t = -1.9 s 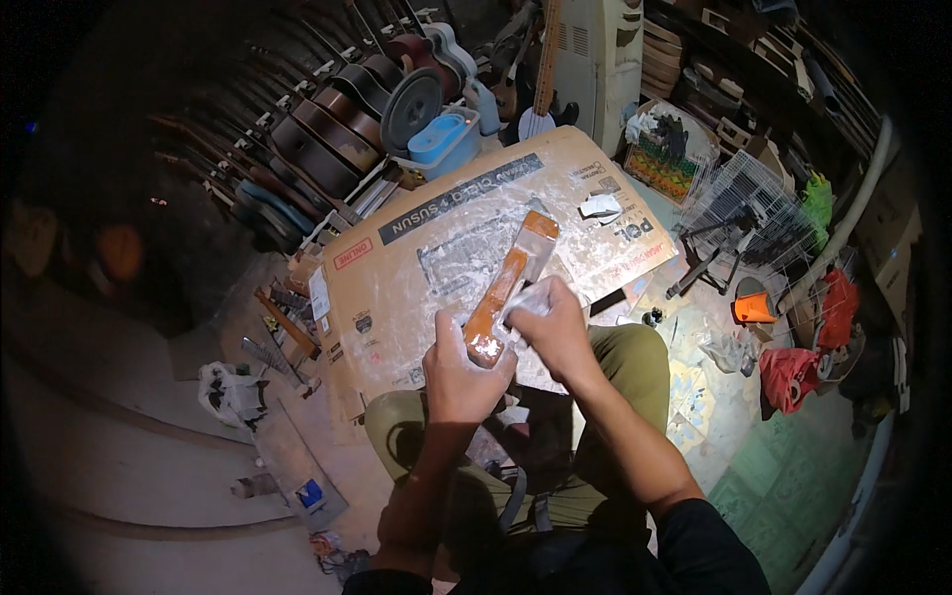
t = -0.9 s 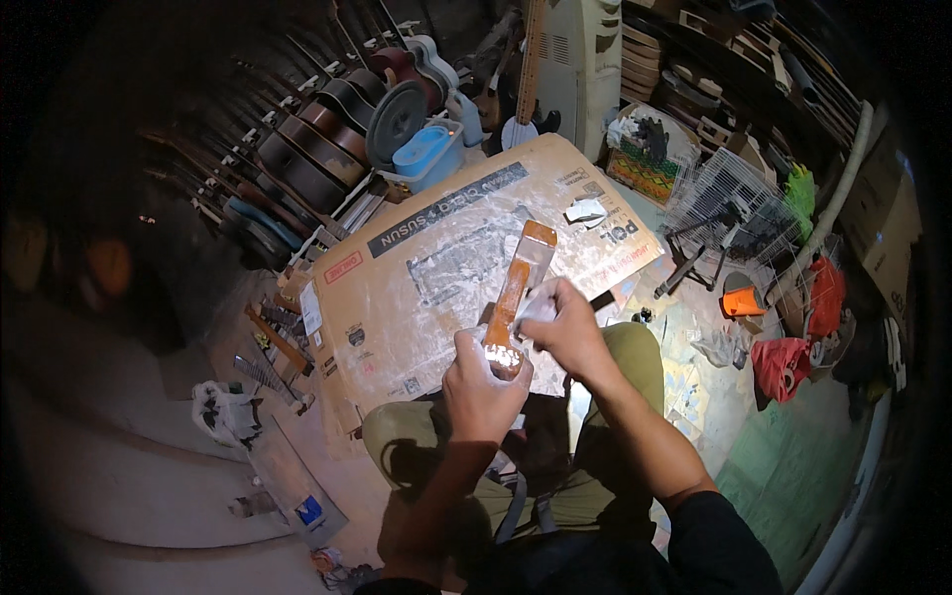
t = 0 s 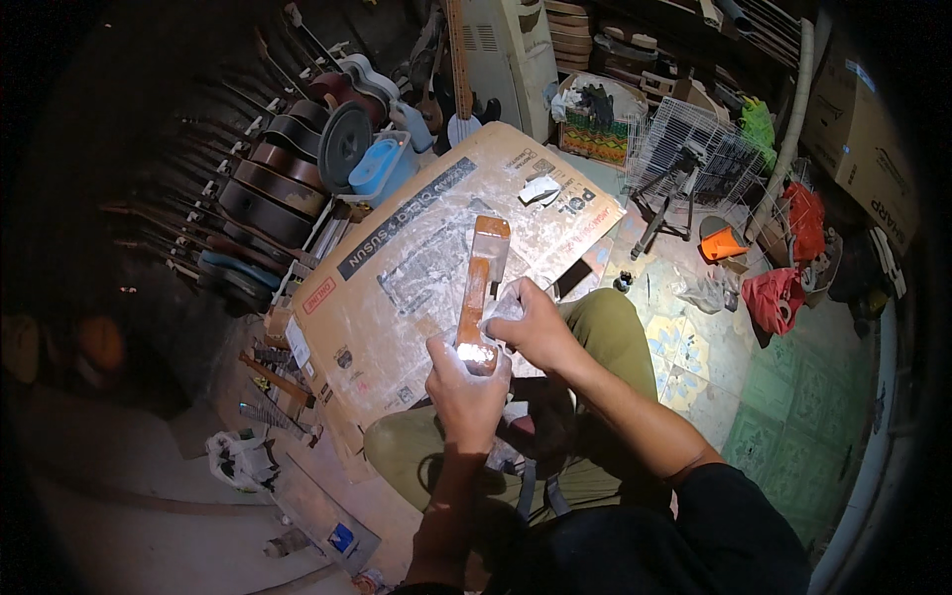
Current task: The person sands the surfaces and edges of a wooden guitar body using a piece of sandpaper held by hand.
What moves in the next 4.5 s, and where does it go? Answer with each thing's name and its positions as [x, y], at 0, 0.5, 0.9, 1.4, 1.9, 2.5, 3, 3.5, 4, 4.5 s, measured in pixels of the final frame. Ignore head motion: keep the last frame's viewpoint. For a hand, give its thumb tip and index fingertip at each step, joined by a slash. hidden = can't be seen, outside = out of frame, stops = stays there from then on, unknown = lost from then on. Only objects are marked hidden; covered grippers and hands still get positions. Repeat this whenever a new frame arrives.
wooden guitar body: [482, 295] [487, 291] [500, 285] [497, 287] [494, 301] [479, 307] [480, 300] [472, 287] [453, 292] [441, 299]
folded piece of sandpaper: [506, 306] [509, 303] [522, 296] [519, 299] [514, 318] [503, 312] [504, 309] [525, 284] [519, 307] [514, 329]
left hand: [502, 351]/[461, 340] [502, 349]/[458, 340] [513, 343]/[471, 330] [512, 345]/[469, 334] [509, 363]/[463, 350] [493, 368]/[448, 356] [496, 360]/[450, 353] [480, 347]/[434, 328] [463, 350]/[417, 319] [434, 344]/[388, 321]
right hand: [488, 324]/[500, 301] [494, 309]/[504, 287] [505, 308]/[519, 292] [502, 306]/[510, 286] [499, 330]/[510, 314] [487, 323]/[499, 307] [490, 315]/[499, 300] [506, 293]/[519, 272] [497, 361]/[461, 317] [511, 341]/[505, 323]

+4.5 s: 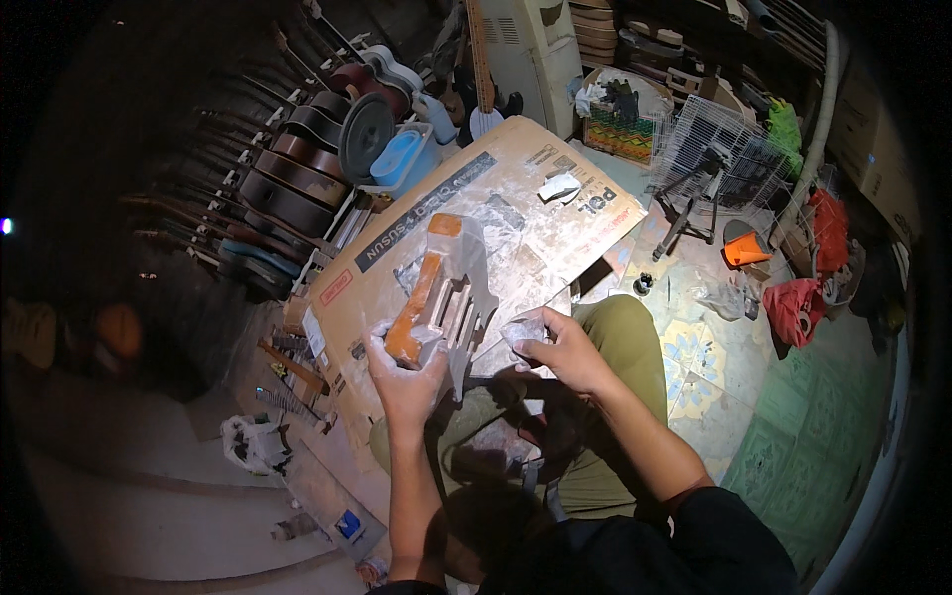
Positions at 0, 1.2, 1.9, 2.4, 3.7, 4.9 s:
wooden guitar body: [449, 300] [448, 301] [458, 300] [464, 311] [480, 321] [465, 321]
folded piece of sandpaper: [522, 333] [486, 257] [493, 271] [489, 319] [493, 340] [480, 343]
left hand: [440, 345]/[395, 321] [457, 352]/[409, 325] [474, 351]/[426, 327] [483, 372]/[434, 343] [492, 385]/[448, 353] [484, 382]/[440, 356]
right hand: [518, 345]/[513, 326] [476, 263]/[490, 249] [479, 279]/[492, 270] [474, 329]/[476, 314] [487, 363]/[482, 342] [480, 366]/[492, 339]

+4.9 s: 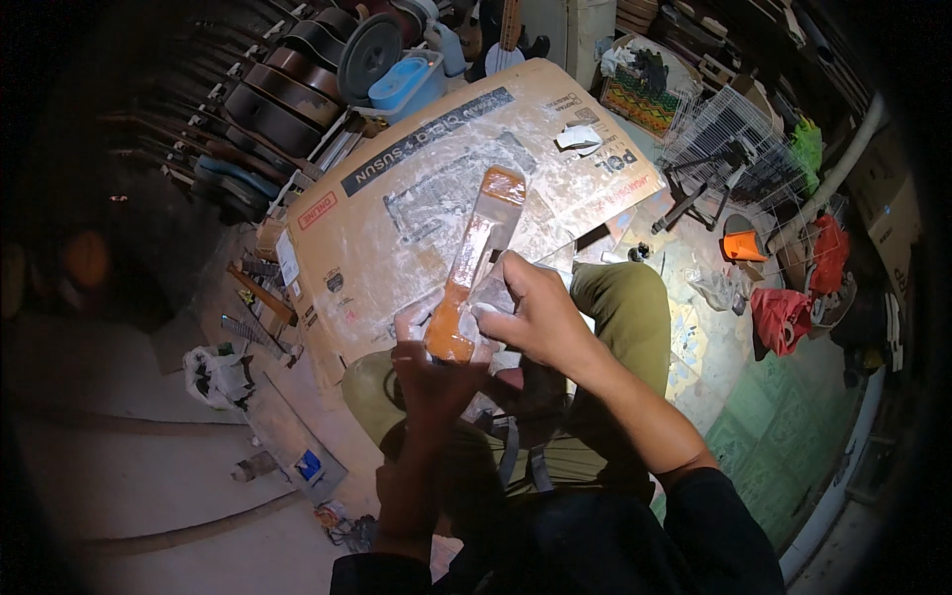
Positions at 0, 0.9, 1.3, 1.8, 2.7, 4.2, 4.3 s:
wooden guitar body: [476, 265] [485, 273] [483, 271] [482, 272] [478, 268] [394, 284] [394, 284]
folded piece of sandpaper: [492, 293] [503, 296] [500, 295] [501, 298] [511, 348] [516, 329] [516, 329]
left hand: [490, 338]/[441, 301] [488, 342]/[443, 302] [487, 340]/[440, 304] [489, 345]/[438, 307] [476, 343]/[427, 301] [294, 329]/[298, 311] [292, 328]/[298, 310]
right hand: [489, 319]/[507, 290] [489, 316]/[497, 283] [486, 316]/[496, 285] [490, 317]/[499, 289] [515, 365]/[481, 314] [507, 337]/[516, 326] [508, 337]/[515, 326]

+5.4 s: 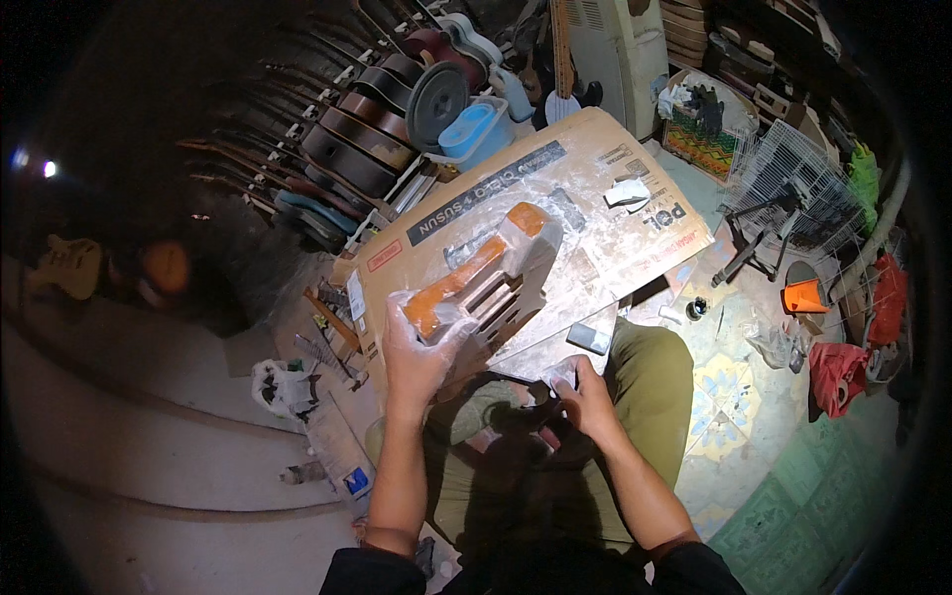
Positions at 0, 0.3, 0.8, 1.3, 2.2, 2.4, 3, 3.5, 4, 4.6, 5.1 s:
wooden guitar body: [488, 286] [501, 280] [515, 283] [517, 278] [514, 312] [511, 319] [502, 321] [497, 320] [501, 324] stops
folded piece of sandpaper: [561, 375] [578, 343] [570, 251] [571, 243] [548, 309] [538, 326] [523, 342] [557, 317] [540, 333] [533, 341] [532, 331]
left hand: [465, 323]/[417, 296] [493, 330]/[439, 305] [525, 334]/[471, 315] [525, 334]/[476, 315] [524, 374]/[474, 357] [523, 383]/[475, 363] [512, 390]/[462, 366] [509, 380]/[460, 357] [512, 384]/[462, 363] [519, 392]/[467, 367] [519, 394]/[468, 370]
right hand: [556, 380]/[566, 369] [564, 347]/[580, 333] [550, 260]/[562, 255] [551, 248]/[566, 245] [527, 314]/[541, 309] [519, 324]/[535, 319] [509, 344]/[522, 334] [540, 315]/[550, 311] [533, 331]/[542, 320] [516, 339]/[528, 330] [515, 333]/[529, 322]

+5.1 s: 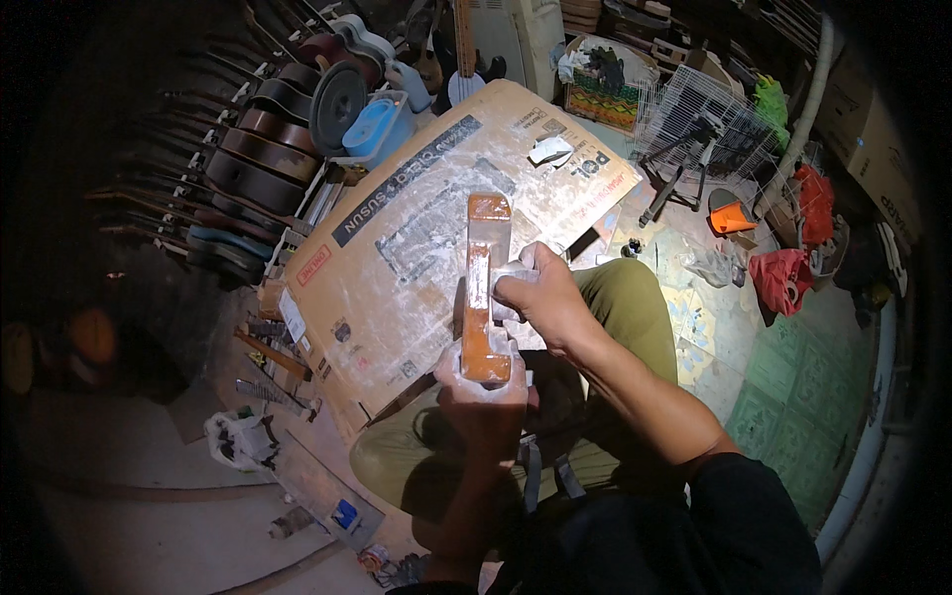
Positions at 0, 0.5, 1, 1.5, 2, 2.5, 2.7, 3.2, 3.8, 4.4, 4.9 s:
folded piece of sandpaper: [510, 286] [513, 287] [512, 299] [528, 305] [534, 309] [525, 316] [518, 307] [509, 287] [512, 300] [522, 285] [506, 310]
right hand: [494, 291]/[503, 279] [494, 294]/[509, 278] [491, 318]/[496, 282] [510, 323]/[513, 301] [516, 323]/[514, 319] [512, 325]/[504, 321] [503, 313]/[500, 314] [497, 283]/[503, 294] [497, 309]/[497, 314] [509, 312]/[505, 315] [496, 316]/[491, 315]

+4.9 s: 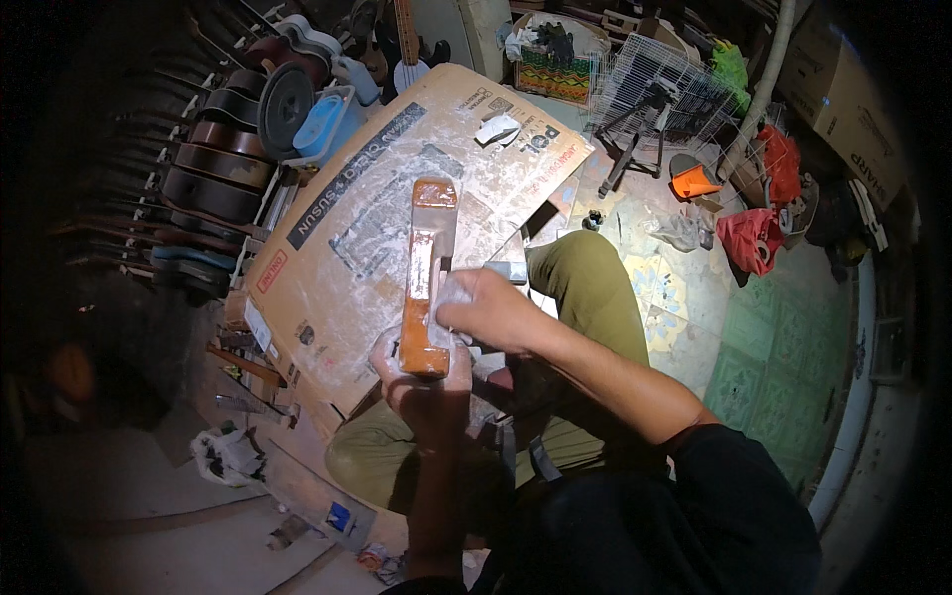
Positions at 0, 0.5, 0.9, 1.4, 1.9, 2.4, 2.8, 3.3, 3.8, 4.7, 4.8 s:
wooden guitar body: [430, 277] [421, 280] [423, 271] [426, 273] [432, 275] [431, 277] [419, 283] [406, 286] [413, 285] [406, 292] [405, 293]
folded piece of sandpaper: [451, 297] [445, 298] [452, 268] [452, 293] [452, 306] [472, 303] [469, 307] [473, 313] [465, 316] [482, 349] [484, 353]
left hand: [460, 346]/[401, 331] [457, 345]/[391, 329] [450, 335]/[386, 325] [458, 342]/[387, 325] [458, 345]/[402, 326] [453, 342]/[402, 325] [446, 352]/[389, 335] [439, 350]/[385, 335] [437, 358]/[391, 345] [427, 370]/[394, 369] [423, 368]/[381, 363]
right hand: [440, 305]/[437, 303] [436, 303]/[432, 301] [439, 265]/[440, 271] [452, 309]/[454, 291] [457, 331]/[451, 308] [476, 319]/[468, 297] [474, 333]/[473, 307] [481, 330]/[483, 310] [475, 333]/[479, 315] [475, 415]/[453, 391] [479, 382]/[448, 363]

